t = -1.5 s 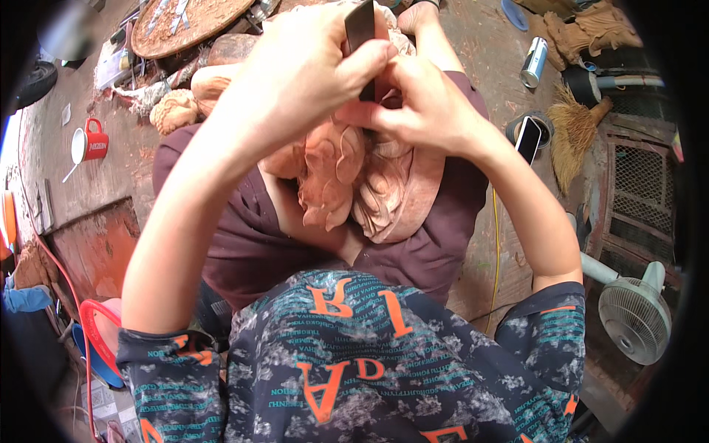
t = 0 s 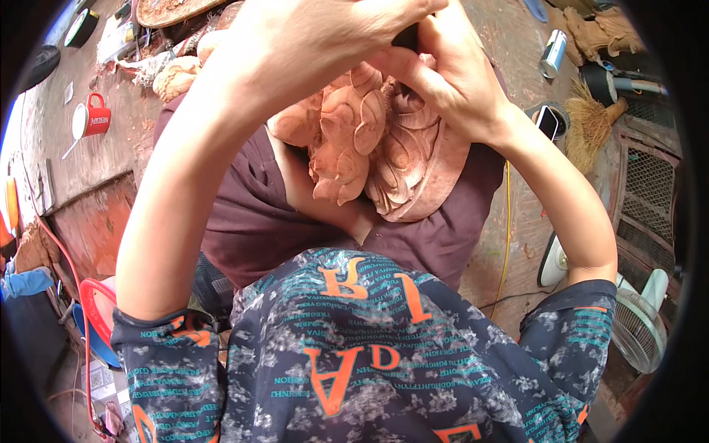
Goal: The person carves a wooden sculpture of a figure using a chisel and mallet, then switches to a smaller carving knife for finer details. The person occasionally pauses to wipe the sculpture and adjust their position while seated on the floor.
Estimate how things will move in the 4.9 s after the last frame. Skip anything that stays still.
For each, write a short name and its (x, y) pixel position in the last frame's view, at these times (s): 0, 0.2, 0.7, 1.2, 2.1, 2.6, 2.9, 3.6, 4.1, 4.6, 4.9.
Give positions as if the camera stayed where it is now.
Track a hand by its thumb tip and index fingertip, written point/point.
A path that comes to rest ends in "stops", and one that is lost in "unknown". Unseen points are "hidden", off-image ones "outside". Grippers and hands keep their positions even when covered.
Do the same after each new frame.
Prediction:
flat dark metal carving blade: (405, 37) (403, 28) (396, 12) outside (454, 126) (492, 132) (474, 120) (454, 152) hidden hidden hidden
carved wooden Buddha statue: (327, 111) (337, 143) (342, 159) (326, 136) (335, 77) (351, 91) (347, 91) (357, 90) (345, 93) (345, 85) (341, 83)
left hand: (429, 5)/(423, 6) (419, 9)/(410, 12) (413, 11)/(403, 8) (412, 7)/outside (532, 235)/(546, 214) (570, 242)/(582, 219) (563, 197)/(570, 172) (497, 263)/(503, 244) (507, 258)/(499, 237) (501, 230)/(495, 213) (503, 226)/(504, 206)
right hand: (368, 61)/(374, 36) (370, 83)/(354, 46) (385, 73)/(379, 54) (385, 45)/(384, 36) (436, 134)/(478, 106) (456, 153)/(489, 121) (454, 149)/(484, 121) (443, 171)/(467, 158) (453, 156)/(469, 149) (428, 136)/(446, 129) (418, 133)/(435, 128)

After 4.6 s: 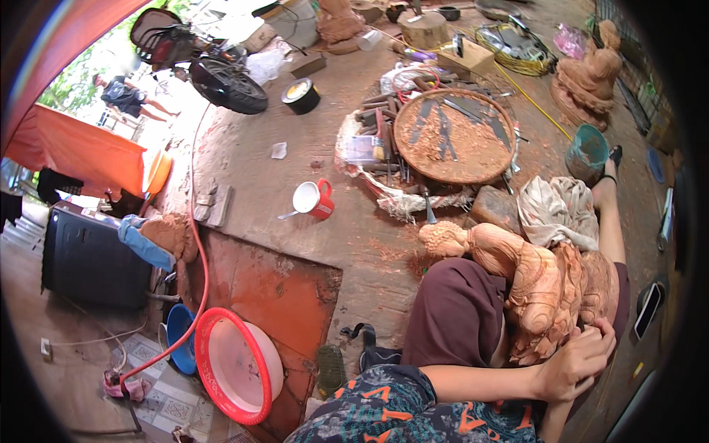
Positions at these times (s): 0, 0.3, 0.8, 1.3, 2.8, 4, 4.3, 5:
flat dark metal carving blade: hidden hidden hidden hidden (561, 326) (569, 329) (568, 331) (577, 334)
left hand: (590, 380)/(590, 370) (592, 379)/(595, 367) (594, 383)/(596, 372) (569, 401)/(583, 385) (566, 395)/(579, 380) (573, 401)/(576, 393) (574, 398)/(572, 387) (565, 405)/(568, 390)
right hand: (571, 324)/(581, 320) (566, 321)/(576, 319) (567, 327)/(576, 324) (563, 336)/(570, 334) (555, 333)/(566, 329) (561, 342)/(565, 334) (560, 342)/(566, 337) (566, 337)/(578, 331)

